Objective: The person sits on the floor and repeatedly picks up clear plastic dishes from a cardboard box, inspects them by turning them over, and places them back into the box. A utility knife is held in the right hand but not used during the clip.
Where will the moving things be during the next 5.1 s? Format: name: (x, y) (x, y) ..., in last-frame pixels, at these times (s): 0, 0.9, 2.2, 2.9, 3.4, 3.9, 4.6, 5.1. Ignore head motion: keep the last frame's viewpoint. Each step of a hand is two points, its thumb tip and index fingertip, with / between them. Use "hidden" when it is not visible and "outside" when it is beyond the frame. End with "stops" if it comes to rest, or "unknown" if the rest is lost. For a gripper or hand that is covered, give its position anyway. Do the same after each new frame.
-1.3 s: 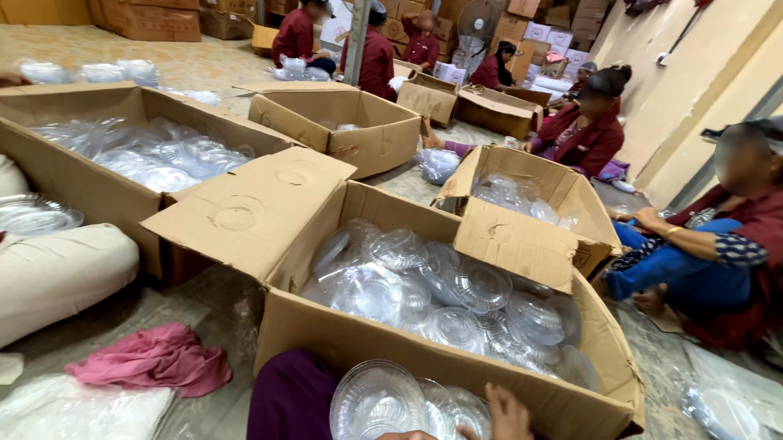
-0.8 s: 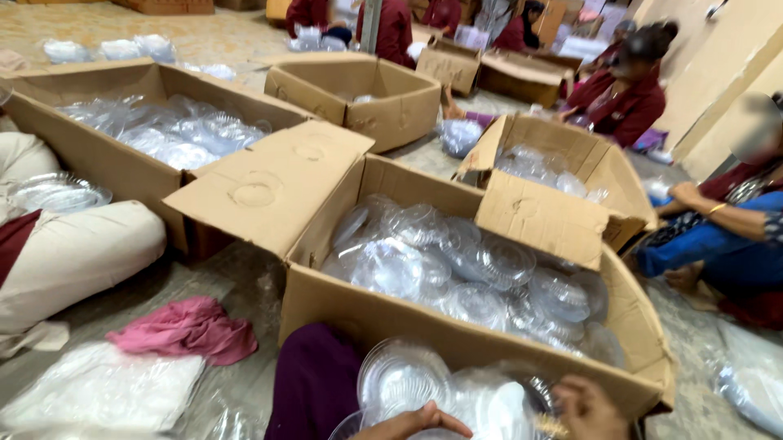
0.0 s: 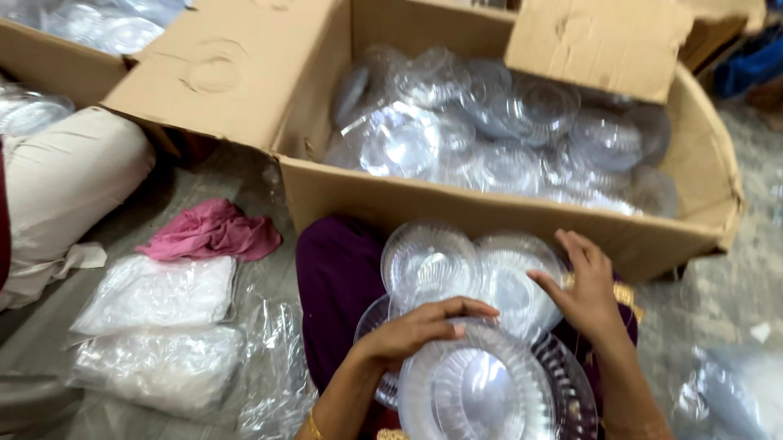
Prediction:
stack of clear plastic plates: (477, 391) (470, 399) (466, 405) (480, 408) (479, 409) (478, 406) (473, 382) (469, 395)
clear plastic plate: (514, 287) (575, 281) (484, 402) (526, 391) (521, 414) (382, 315) hidden hidden
clear plastic plate: hidden hidden hidden hidden hidden hidden (512, 293) (579, 325)
left hand: (462, 334)/(490, 314) (438, 295)/(472, 316) (447, 308)/(481, 325) (457, 309)/(488, 327) (449, 300)/(489, 329) (443, 301)/(480, 327) (449, 333)/(477, 320) (437, 298)/(475, 312)
right hand: (533, 278)/(556, 242) (622, 265)/(617, 248) (520, 372)/(519, 355) (558, 393)/(555, 374) (560, 423)/(559, 386) (580, 339)/(554, 326) (519, 284)/(558, 251) (611, 290)/(612, 276)

